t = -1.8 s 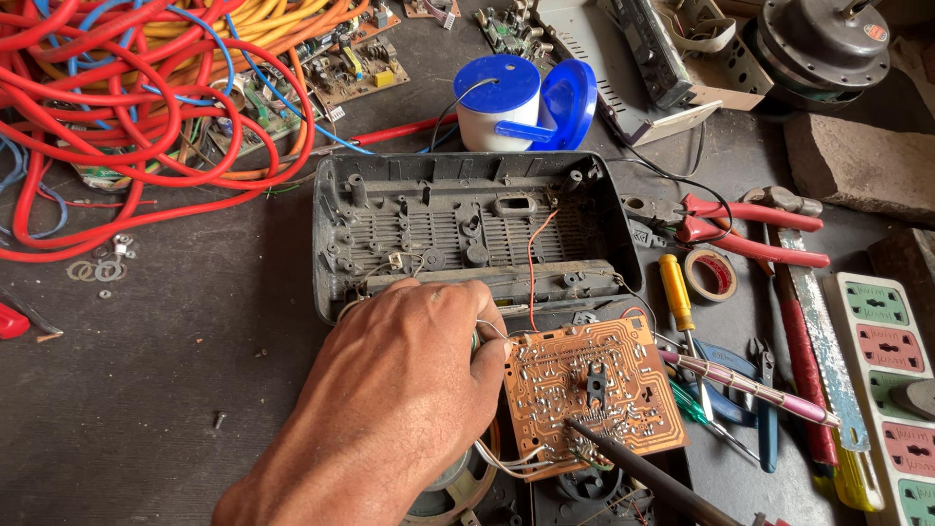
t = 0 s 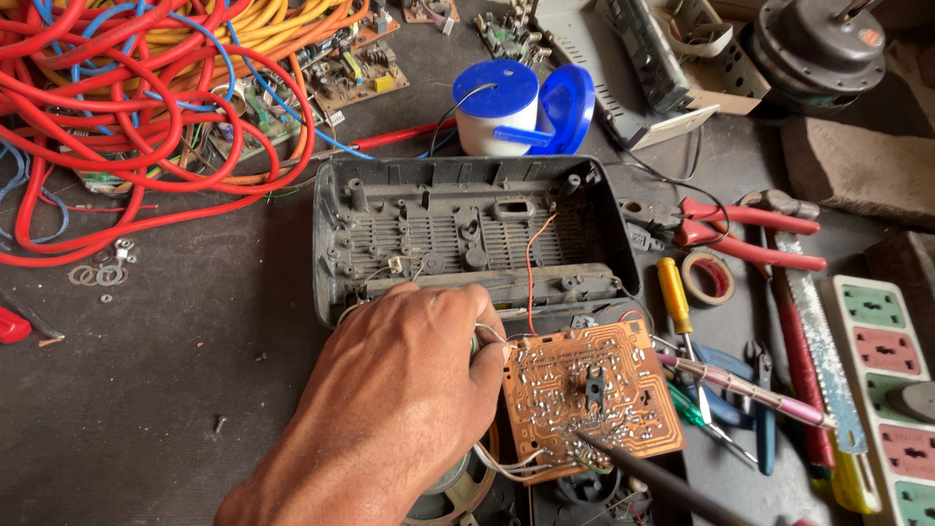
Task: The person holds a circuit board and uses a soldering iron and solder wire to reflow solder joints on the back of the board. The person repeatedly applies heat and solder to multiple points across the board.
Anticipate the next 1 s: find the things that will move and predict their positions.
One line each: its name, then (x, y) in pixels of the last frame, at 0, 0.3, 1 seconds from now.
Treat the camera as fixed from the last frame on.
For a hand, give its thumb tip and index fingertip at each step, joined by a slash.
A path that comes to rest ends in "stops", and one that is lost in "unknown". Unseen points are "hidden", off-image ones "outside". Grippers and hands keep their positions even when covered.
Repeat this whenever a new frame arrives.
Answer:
left hand: (489, 354)/(466, 349) (462, 371)/(446, 352) (451, 365)/(439, 339)

